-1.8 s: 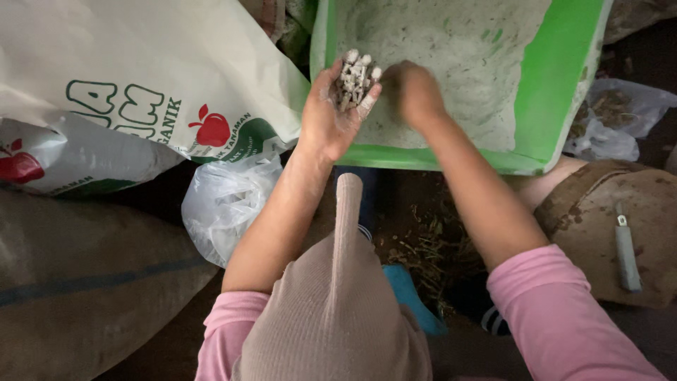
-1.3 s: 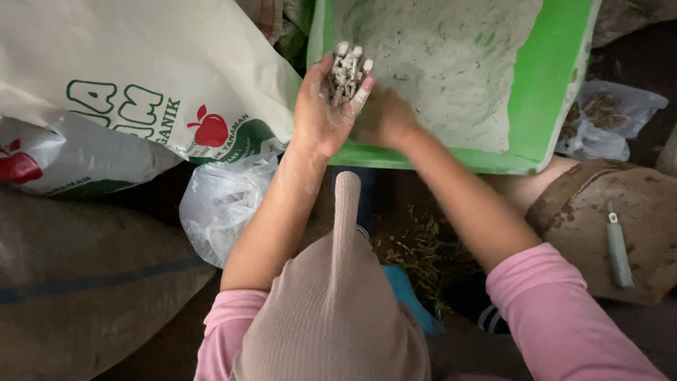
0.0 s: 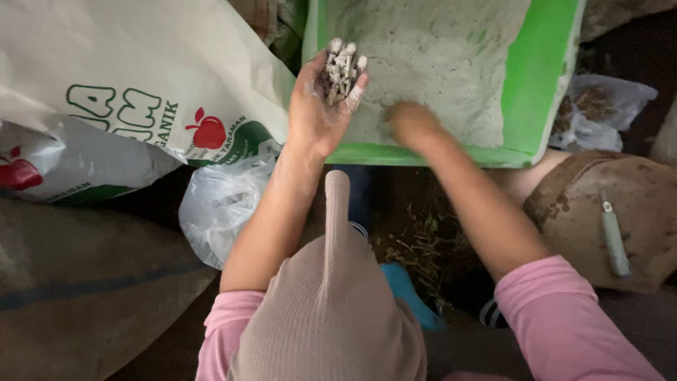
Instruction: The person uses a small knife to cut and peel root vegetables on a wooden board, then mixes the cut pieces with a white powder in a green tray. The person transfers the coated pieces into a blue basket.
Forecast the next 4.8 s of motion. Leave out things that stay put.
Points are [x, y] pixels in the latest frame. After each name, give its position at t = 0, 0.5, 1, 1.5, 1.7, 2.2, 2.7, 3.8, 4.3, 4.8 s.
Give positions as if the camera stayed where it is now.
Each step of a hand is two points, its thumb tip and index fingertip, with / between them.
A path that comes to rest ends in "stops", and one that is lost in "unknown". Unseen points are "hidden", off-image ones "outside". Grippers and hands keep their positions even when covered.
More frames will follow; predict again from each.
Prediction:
handful of powder-coated root pieces: [342, 74] [359, 80] [374, 79] outside outside outside outside outside [522, 38] [537, 59]
left hand: [318, 57]/[336, 46] [342, 64]/[359, 57] [351, 65]/[371, 53] outside outside outside outside outside outside outside
right hand: [388, 130]/[386, 122] [405, 133]/[416, 112] [424, 86]/[434, 72] outside outside outside outside outside outside [587, 38]/outside

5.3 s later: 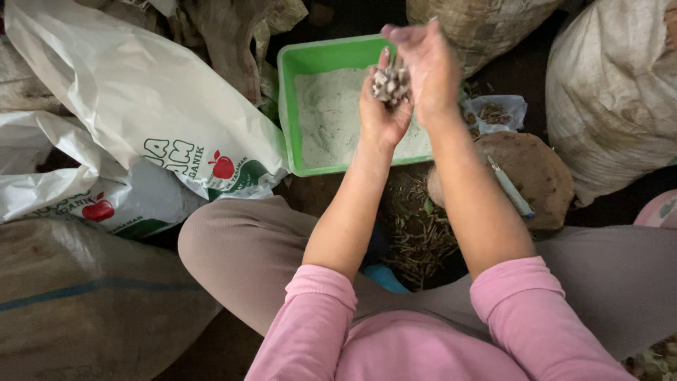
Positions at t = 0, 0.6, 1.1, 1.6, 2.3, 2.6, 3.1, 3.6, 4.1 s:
handful of powder-coated root pieces: [389, 85] [401, 81] [451, 119] outside outside outside hidden hidden hidden
left hand: [371, 68]/[388, 46] [379, 61]/[394, 41] [400, 76]/[439, 53] outside outside outside outside outside [472, 151]/[446, 132]
right hand: [439, 27]/[407, 35] [433, 66]/[408, 50] [490, 106]/[474, 79] outside outside outside outside outside [563, 185]/[574, 179]

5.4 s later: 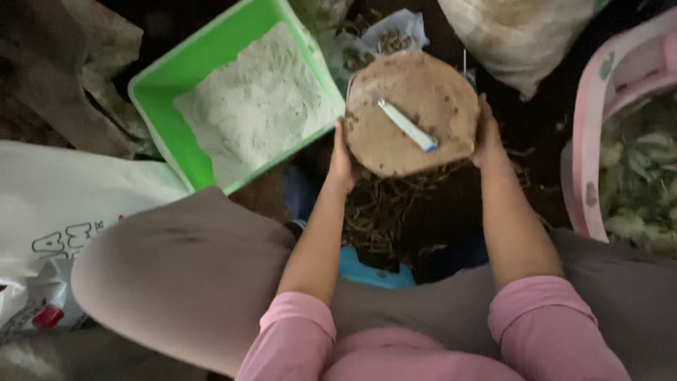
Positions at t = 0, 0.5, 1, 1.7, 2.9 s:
round wooden chopping block: [411, 112] [403, 129] [393, 144] [322, 186] [250, 218]
small white knife with blue end: [405, 124] [398, 141] [387, 162] [321, 198] [250, 231]
left hand: [337, 125]/[362, 125] [333, 147]/[361, 140] [313, 169]/[339, 156] [252, 217]/[283, 191] [206, 254]/[227, 229]
right hand: [484, 89]/[456, 89] [470, 95]/[441, 95] [470, 118]/[438, 106] [392, 142]/[363, 139] [294, 173]/[276, 175]

